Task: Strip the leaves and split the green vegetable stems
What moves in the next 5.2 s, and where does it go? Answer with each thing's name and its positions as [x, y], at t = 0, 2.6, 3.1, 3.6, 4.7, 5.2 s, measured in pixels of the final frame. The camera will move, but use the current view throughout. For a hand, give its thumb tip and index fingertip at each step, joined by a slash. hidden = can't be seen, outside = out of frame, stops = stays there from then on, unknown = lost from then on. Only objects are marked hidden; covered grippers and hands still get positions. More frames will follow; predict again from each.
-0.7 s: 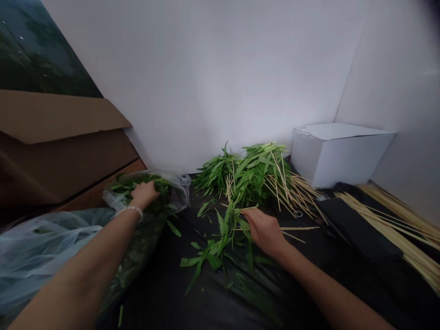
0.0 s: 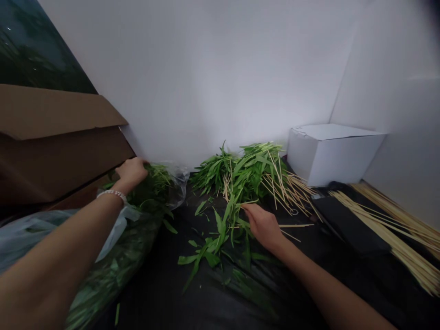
bunch of leafy green stalks: [143, 178] hidden [158, 124] [214, 230] stops
small leafy green sprig: [231, 213] [241, 223] [241, 224] hidden hidden hidden
right hand: [248, 212]/[239, 208] [255, 217]/[256, 222] [255, 217]/[256, 222] [258, 208]/[257, 212] [253, 203]/[250, 206] [239, 216]/[242, 220]

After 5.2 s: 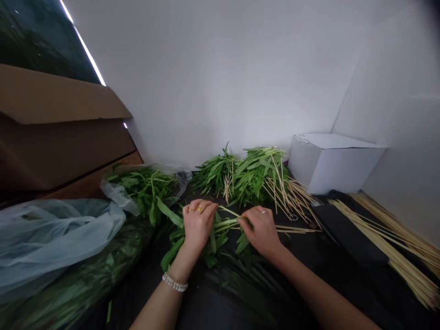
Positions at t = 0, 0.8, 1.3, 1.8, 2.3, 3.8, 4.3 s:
thin green vegetable stem: [229, 212] [244, 215] [245, 205] [244, 209] [244, 209] [240, 222] [240, 219]
left hand: [214, 208]/[218, 206] [238, 222]/[241, 229] [206, 207]/[208, 203] [225, 216]/[230, 209] [225, 216]/[228, 212] [242, 230]/[241, 237] [214, 215]/[214, 220]
right hand: [240, 218]/[242, 222] [243, 212]/[242, 215] [260, 197]/[261, 201] [253, 202]/[254, 206] [253, 202]/[252, 206] [239, 225]/[238, 223] [242, 218]/[239, 217]

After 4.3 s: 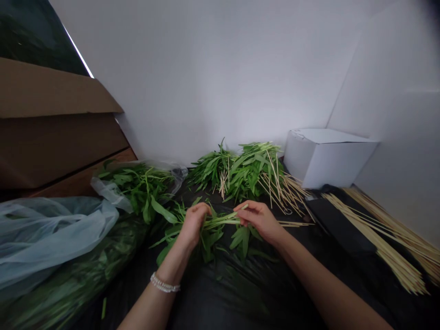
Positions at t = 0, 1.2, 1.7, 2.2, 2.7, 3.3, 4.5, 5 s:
thin green vegetable stem: [235, 214] [231, 252] stops
thick green vegetable stem: hidden [222, 200] [244, 204] [247, 198] [254, 199] [253, 208] [250, 214] [255, 203]
left hand: [209, 211]/[209, 215] [205, 206]/[205, 206] [221, 216]/[227, 211] [175, 202]/[176, 188] [170, 196]/[168, 187] [183, 194]/[183, 200] [209, 208]/[211, 208] [177, 195]/[180, 197]
right hand: [237, 212]/[234, 211] [243, 209]/[237, 203] [239, 204]/[236, 211] [253, 195]/[251, 196] [251, 198]/[250, 197] [243, 204]/[241, 202] [234, 211]/[230, 207] [244, 200]/[240, 202]

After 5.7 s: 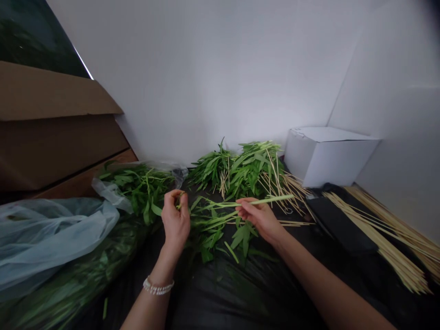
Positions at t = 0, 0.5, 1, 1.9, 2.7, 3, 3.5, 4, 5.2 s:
thick green vegetable stem: [254, 203] [251, 214] [249, 212] [248, 205] [241, 207] [240, 209] [240, 206] [230, 238] [234, 261]
left hand: [186, 196]/[182, 193] [205, 203]/[207, 200] [215, 214]/[219, 213] [189, 193]/[193, 196] [230, 227]/[230, 230] [224, 224]/[227, 227] [206, 210]/[207, 213] [199, 209]/[195, 213] [222, 217]/[228, 211]
right hand: [242, 203]/[238, 202] [234, 213]/[229, 210] [234, 213]/[229, 205] [245, 199]/[244, 204] [233, 215]/[233, 213] [238, 207]/[236, 210] [242, 203]/[239, 207] [228, 241]/[226, 242] [235, 210]/[231, 212]

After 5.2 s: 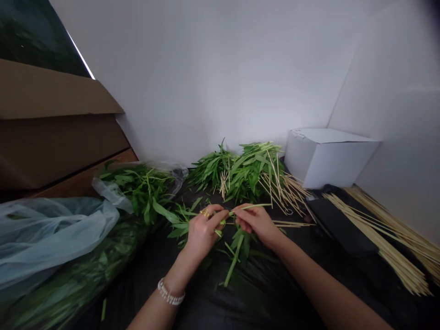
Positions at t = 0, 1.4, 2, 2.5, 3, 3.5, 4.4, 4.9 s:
slender green vegetable stem: [244, 208] [236, 209] [239, 210] [235, 223] [231, 218] [225, 255] stops
long thick leafy green stalk: [225, 218] [225, 218] [225, 218] [225, 218] [225, 218] [225, 218] [247, 209] [251, 202]
left hand: [222, 218]/[229, 212] [213, 213]/[216, 214] [195, 205]/[196, 207] [230, 223]/[227, 228] [221, 223]/[221, 228] [208, 208]/[206, 210] [224, 220]/[230, 212] [194, 200]/[195, 196]
right hand: [235, 210]/[232, 212] [243, 202]/[238, 205] [241, 205]/[236, 208] [230, 221]/[230, 222] [231, 220]/[226, 219] [233, 218]/[226, 227] [234, 211]/[232, 213] [249, 198]/[246, 200]

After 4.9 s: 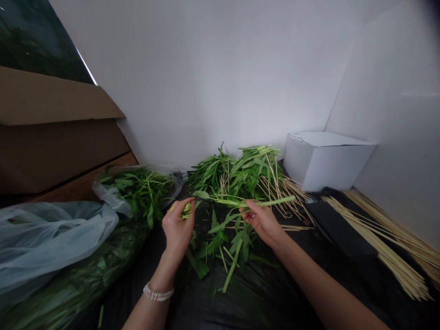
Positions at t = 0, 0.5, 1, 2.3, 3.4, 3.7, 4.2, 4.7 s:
long thick leafy green stalk: [249, 205] [244, 208] [248, 208] [247, 228] [249, 220] [249, 219] [249, 209] [248, 209]
left hand: [193, 204]/[194, 199] [208, 211]/[209, 201] [184, 202]/[184, 198] [203, 213]/[202, 212] [207, 219]/[207, 218] [203, 218]/[205, 217] [178, 201]/[179, 202] [199, 207]/[195, 202]
right hand: [247, 201]/[245, 203] [245, 205]/[242, 205] [240, 210]/[238, 207] [234, 222]/[224, 219] [241, 209]/[228, 210] [241, 209]/[229, 212] [256, 193]/[241, 203] [251, 195]/[238, 205]

